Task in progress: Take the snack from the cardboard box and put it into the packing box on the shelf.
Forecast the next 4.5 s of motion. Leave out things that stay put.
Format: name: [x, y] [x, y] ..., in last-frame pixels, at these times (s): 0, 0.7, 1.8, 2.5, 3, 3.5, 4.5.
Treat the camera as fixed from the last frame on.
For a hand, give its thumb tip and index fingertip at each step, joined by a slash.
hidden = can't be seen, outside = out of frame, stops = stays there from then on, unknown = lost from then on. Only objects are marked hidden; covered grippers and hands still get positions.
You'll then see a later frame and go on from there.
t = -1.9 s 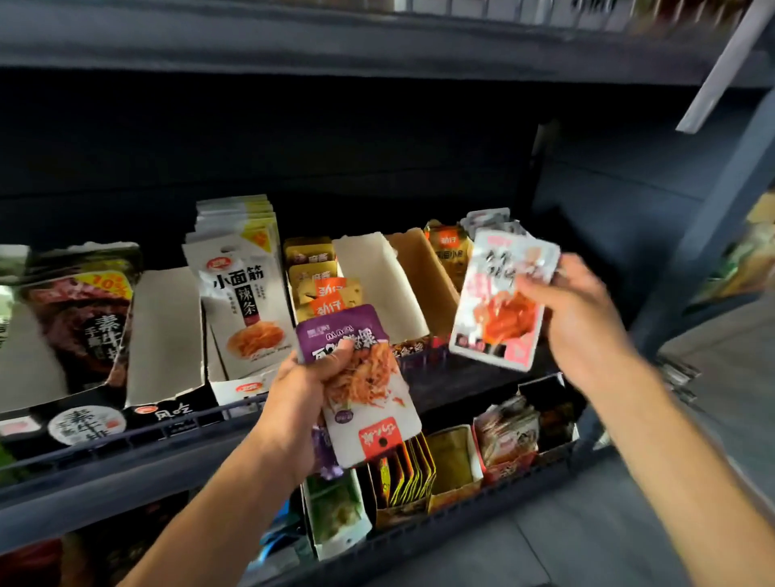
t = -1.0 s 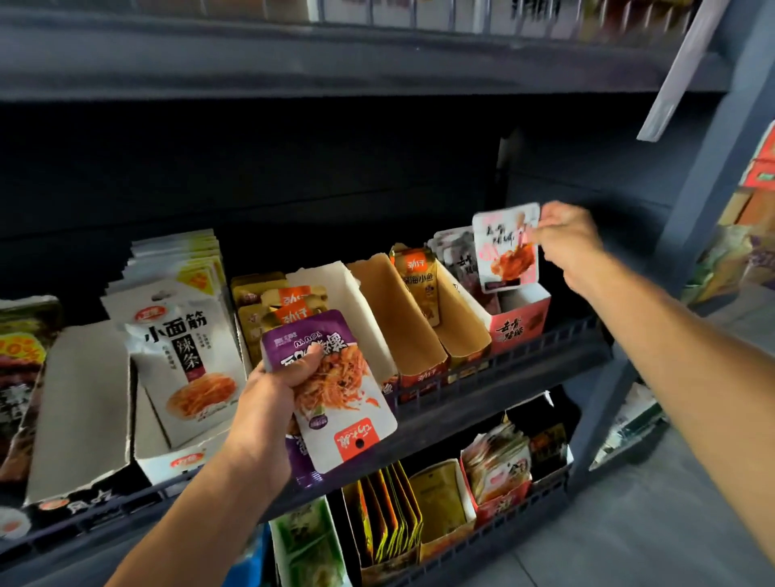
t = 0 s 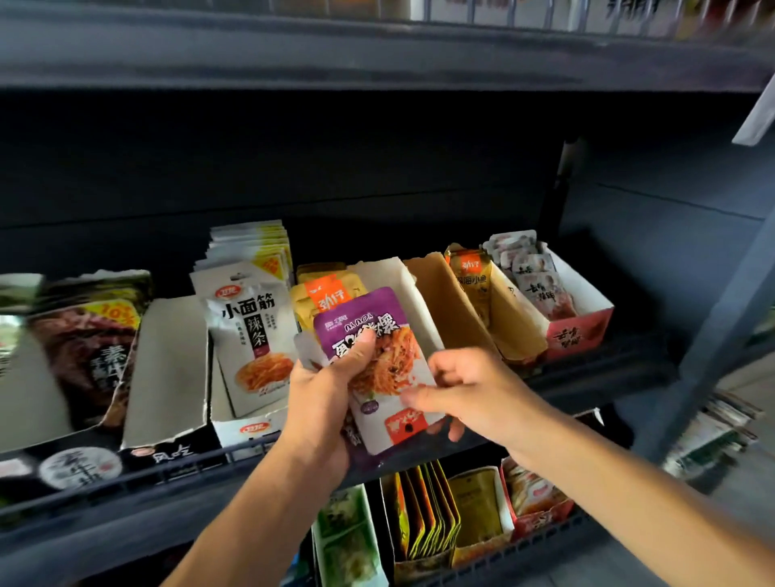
purple and white squid packet: [380, 368] [376, 253] [353, 303] [373, 296] stops
purple and white squid packet: [345, 418] [306, 421] [286, 443] [347, 401] [348, 398] [351, 397] [343, 373]
gold dried fish packet: [335, 303] [296, 353] [292, 371] [473, 276] [479, 288] hidden hidden
gold dried fish packet: [336, 276] [273, 291] [271, 308] [332, 310] [341, 307] [371, 301] [486, 295]
left hand: [377, 341]/[376, 334] [316, 346]/[307, 329] [315, 371]/[312, 355] [364, 359]/[350, 342] [361, 348]/[349, 334] [368, 352]/[357, 338] [353, 352]/[345, 332]
right hand: [400, 392]/[407, 391] [400, 227]/[393, 219] [330, 281]/[338, 288] [474, 259]/[485, 252] [489, 289]/[500, 281] [433, 260]/[436, 265] [497, 282]/[510, 252]

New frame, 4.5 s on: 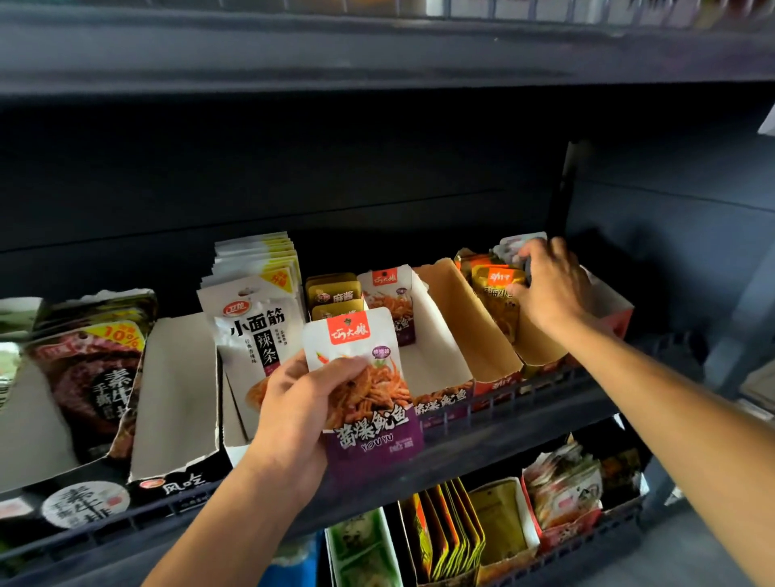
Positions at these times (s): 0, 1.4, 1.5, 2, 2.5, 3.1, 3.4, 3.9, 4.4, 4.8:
purple and white squid packet: [363, 390] [393, 311] stops
left hand: [373, 366]/[363, 345] [400, 418]/[407, 353] [396, 420]/[401, 353] outside/[264, 563] outside outside outside outside outside outside
right hand: [512, 286]/[524, 255] [412, 290]/[411, 269] [418, 288]/[421, 261] outside/[301, 586] outside outside outside outside outside outside

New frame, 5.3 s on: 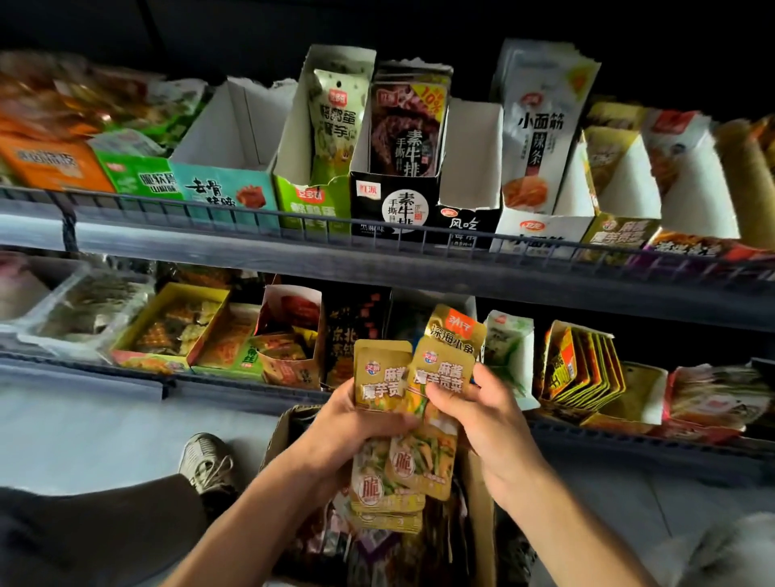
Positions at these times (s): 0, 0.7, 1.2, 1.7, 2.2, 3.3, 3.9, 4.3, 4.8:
stack of yellow konjac packets: [409, 418] [404, 445] [401, 452] [396, 440] [410, 411] [653, 121] [608, 159] stops
left hand: [415, 428]/[418, 400] [393, 422]/[389, 415] [394, 439]/[402, 419] [386, 418]/[389, 408] [396, 394]/[397, 388] [601, 220]/[608, 209] [594, 219]/[610, 208] [555, 281]/[560, 211] [330, 560]/[329, 543]
right hand: [424, 393]/[432, 370] [429, 421]/[428, 407] [412, 428]/[416, 415] [406, 433]/[403, 417] [403, 396]/[404, 376] [631, 142]/[657, 109] [621, 157]/[660, 93] [596, 274]/[640, 225] [411, 539]/[415, 522]

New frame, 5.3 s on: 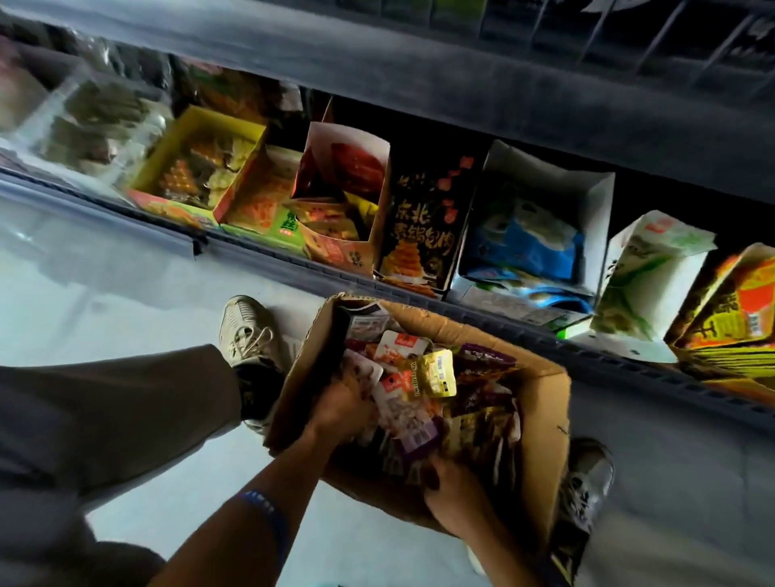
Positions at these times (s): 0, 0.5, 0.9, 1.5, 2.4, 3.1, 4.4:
bunch of purple squid packets: [484, 361] [484, 361] [484, 361] [484, 361] [437, 341] [508, 373] [490, 413]
white and pink snack packet: [356, 380] [385, 399] [394, 412] [395, 406] [381, 411] [388, 451] [388, 451]
left hand: [392, 397]/[354, 352] [395, 425]/[368, 376] [397, 434]/[381, 403] [406, 407]/[393, 394] [388, 409]/[381, 396] [446, 391]/[421, 345] [419, 392]/[419, 354]
right hand: [424, 479]/[418, 452] [435, 455]/[431, 451] [441, 462]/[435, 456] [479, 380]/[505, 369] [437, 358]/[440, 356] [496, 389]/[490, 365] [474, 417]/[470, 401]

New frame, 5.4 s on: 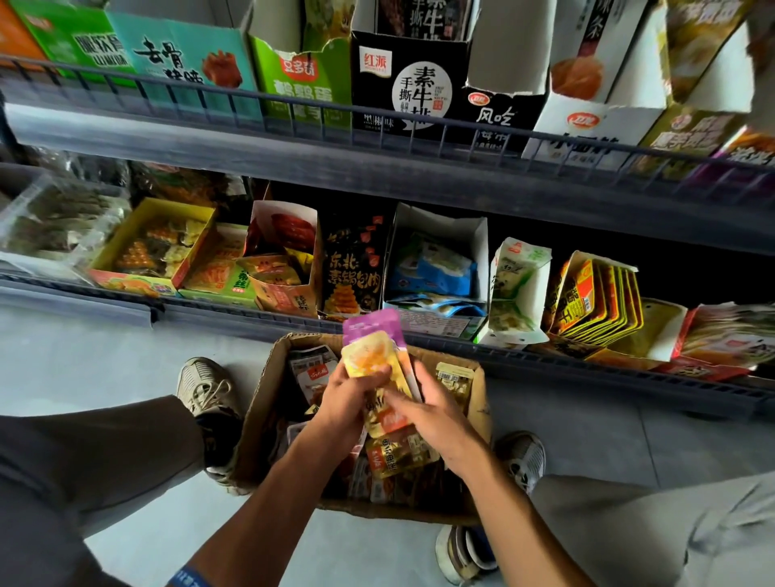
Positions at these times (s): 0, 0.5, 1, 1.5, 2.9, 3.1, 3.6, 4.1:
bunch of purple squid packets: [381, 357] [455, 302] [621, 186] [737, 118] outside stops
gold dried fish packet: [378, 382] [352, 336] [570, 128] [631, 134] outside outside outside outside
left hand: [390, 373]/[385, 354] [363, 303]/[369, 285] [651, 224]/[687, 181] [719, 147]/[744, 110] outside outside [755, 135]/[754, 119] [738, 144]/[764, 71]
right hand: [378, 384]/[398, 355] [495, 289]/[491, 276] [664, 76]/outside [767, 120]/[752, 82] outside outside outside outside

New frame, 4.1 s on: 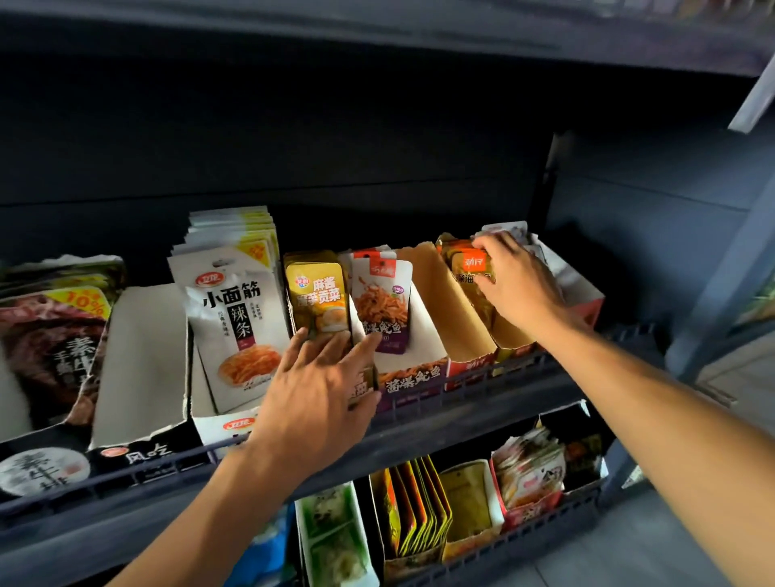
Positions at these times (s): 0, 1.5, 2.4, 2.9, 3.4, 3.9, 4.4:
left hand: [376, 390]/[370, 329] outside outside outside outside outside outside
right hand: [477, 274]/[477, 242] outside outside outside outside outside outside

